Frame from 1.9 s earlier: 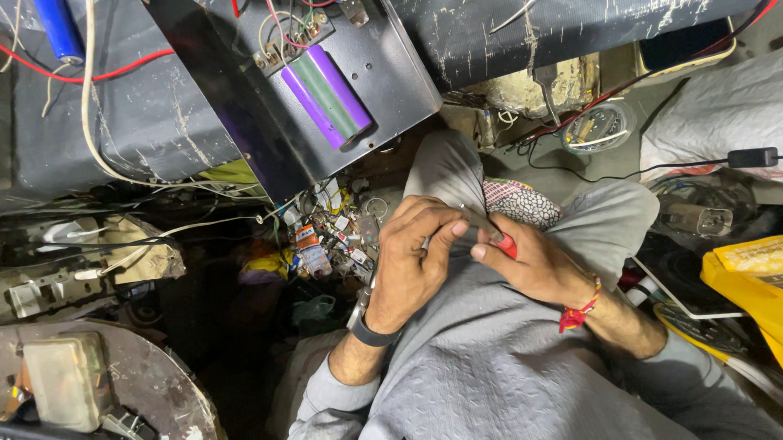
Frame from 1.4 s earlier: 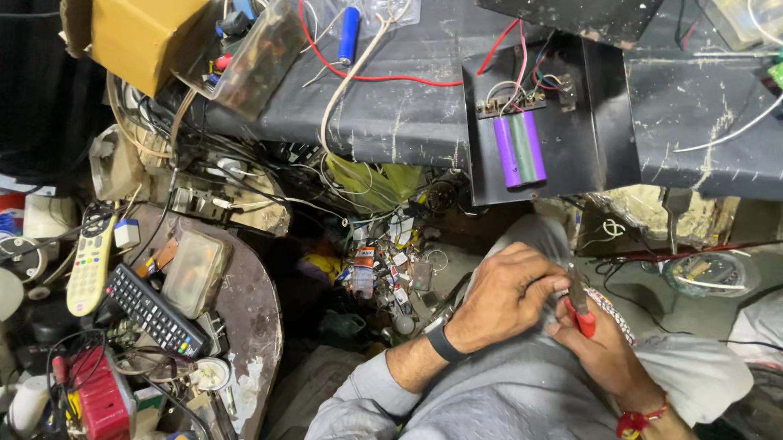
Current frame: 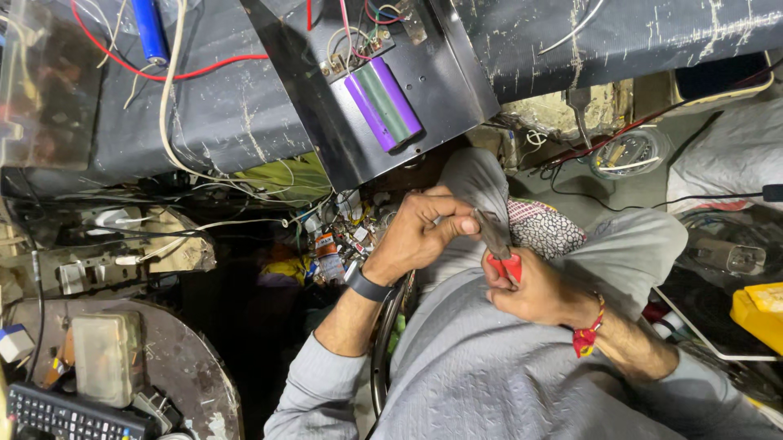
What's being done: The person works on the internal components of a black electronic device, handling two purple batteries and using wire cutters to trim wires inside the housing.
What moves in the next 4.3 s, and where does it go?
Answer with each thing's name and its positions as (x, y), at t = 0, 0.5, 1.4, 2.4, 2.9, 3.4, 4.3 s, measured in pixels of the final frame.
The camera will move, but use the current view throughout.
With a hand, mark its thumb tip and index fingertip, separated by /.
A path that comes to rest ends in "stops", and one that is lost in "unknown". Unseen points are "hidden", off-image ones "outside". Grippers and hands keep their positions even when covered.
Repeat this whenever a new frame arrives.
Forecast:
red-handled pliers: (500, 254) (518, 267) (511, 252) (554, 259) outside outside outside
small bent metal bracket: (475, 220) (500, 231) (485, 225) (466, 184) (408, 196) (428, 182) (398, 53)
left hand: (479, 223)/(477, 217) (494, 231)/(495, 225) (464, 238)/(470, 226) (446, 215)/(452, 199) (384, 228)/(387, 204) (404, 208)/(403, 181) (357, 107)/(352, 90)
right hand: (489, 295)/(506, 282) (492, 305)/(507, 291) (494, 276)/(489, 281) (548, 280)/(530, 239) outside (463, 169)/(460, 162) (412, 154)/(425, 94)

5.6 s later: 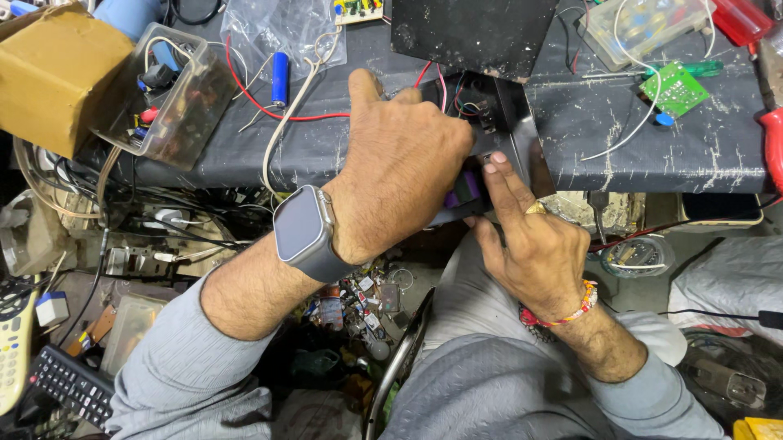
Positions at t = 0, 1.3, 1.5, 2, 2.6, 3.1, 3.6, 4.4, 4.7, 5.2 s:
small bent metal bracket: (481, 159) hidden hidden hidden hidden hidden (456, 139) (475, 139) (491, 141) (628, 269)
left hand: (436, 177)/(440, 162) (457, 190)/(470, 120) (454, 163)/(462, 107) (448, 142)/(463, 115) (447, 127)/(459, 109) (431, 141)/(445, 125) (428, 128)/(440, 111) (452, 156)/(435, 148) (458, 183)/(450, 171) (574, 283)/(589, 261)
right hand: (479, 220)/(494, 164) (507, 220)/(490, 160) (502, 225)/(480, 160) (500, 217)/(464, 157) (484, 215)/(466, 155) (474, 215)/(462, 154) (464, 211)/(459, 148) (468, 229)/(488, 164) (731, 210)/(780, 186) (742, 160)/outside

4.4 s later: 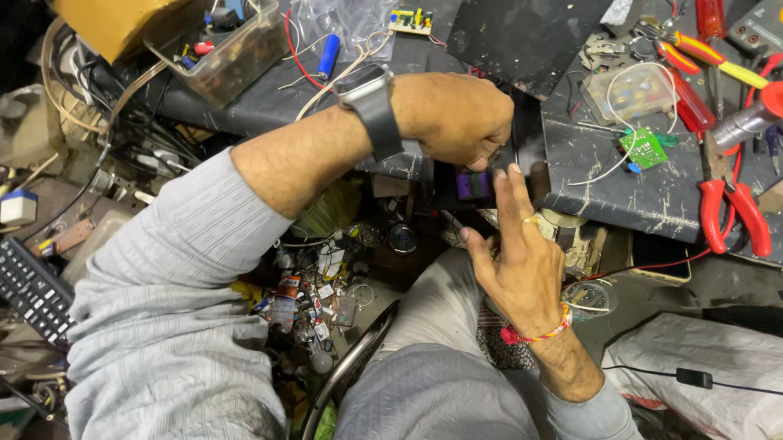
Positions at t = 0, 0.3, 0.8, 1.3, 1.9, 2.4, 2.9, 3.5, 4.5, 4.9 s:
red-handled pliers: (723, 186) (723, 186) (715, 201) (706, 386) (565, 360) (560, 348) (548, 336) (536, 341) (537, 346) (542, 337)
small bent metal bracket: (498, 156) (529, 137) (600, 282) (580, 284) (576, 293) (568, 304) (572, 299) (561, 294) (575, 292) (588, 287)
left hand: (474, 167)/(462, 156) (496, 164)/(490, 156) (556, 284)/(569, 273) (546, 303)/(545, 292) (543, 307)/(545, 300) (540, 312)/(540, 292) (545, 304)/(537, 287) (528, 302)/(530, 292) (558, 305)/(552, 285) (556, 295)/(561, 287)
right hand: (471, 232)/(505, 176) (681, 257)/(717, 244) (691, 233)/(752, 228) (634, 372)/(635, 364) (553, 383)/(568, 347) (538, 345)/(561, 338) (532, 328)/(544, 331) (518, 342)/(536, 332) (519, 333)/(518, 327) (526, 326)/(529, 320)

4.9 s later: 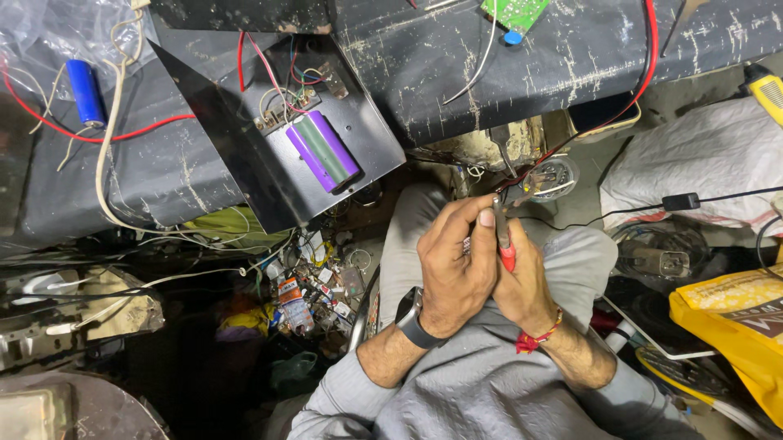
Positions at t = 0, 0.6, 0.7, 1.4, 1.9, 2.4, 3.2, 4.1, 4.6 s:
red-handled pliers: (504, 244) (505, 224) (497, 224) (497, 229) (496, 245) (486, 258) (490, 248) (525, 223) (502, 237)
small bent metal bracket: (516, 183) (508, 183) (508, 179) (480, 176) (481, 199) (477, 210) (433, 193) (459, 223) (469, 253)
left hand: (486, 214)/(489, 199) (482, 182)/(497, 176) (480, 183)/(498, 180) (454, 187)/(473, 173) (470, 213)/(477, 203) (454, 234)/(455, 205) (417, 215)/(420, 203) (464, 247)/(467, 239) (465, 276)/(463, 262)
right hand: (485, 240)/(488, 227) (470, 229)/(477, 209) (478, 235)/(486, 225) (470, 263)/(486, 259) (480, 275)/(486, 276) (470, 274)/(485, 267) (483, 277)/(490, 232) (478, 239)/(486, 230) (479, 255)/(498, 237)

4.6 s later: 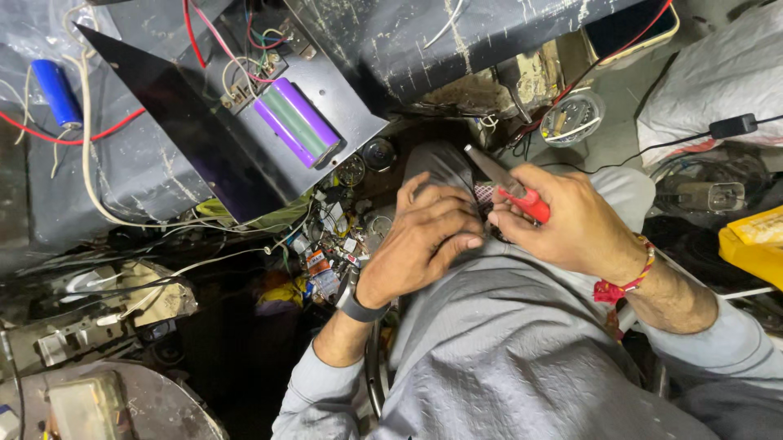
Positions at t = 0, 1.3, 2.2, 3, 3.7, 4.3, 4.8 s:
red-handled pliers: (519, 193) (504, 248) (504, 247) (478, 225) (484, 223) (565, 167) hidden
small bent metal bracket: (482, 215) (465, 211) (466, 215) (440, 203) (439, 205) (421, 189) (376, 209)
left hand: (479, 241)/(476, 226) (464, 233)/(462, 226) (460, 232)/(458, 224) (439, 216)/(436, 206) (422, 208)/(439, 189) (392, 214)/(401, 183) (355, 245)/(348, 202)
right hand: (494, 216)/(514, 193) (502, 263)/(509, 248) (483, 276)/(493, 250) (465, 232)/(467, 208) (479, 258)/(467, 218) (526, 174)/(548, 161) (469, 127)/(473, 69)

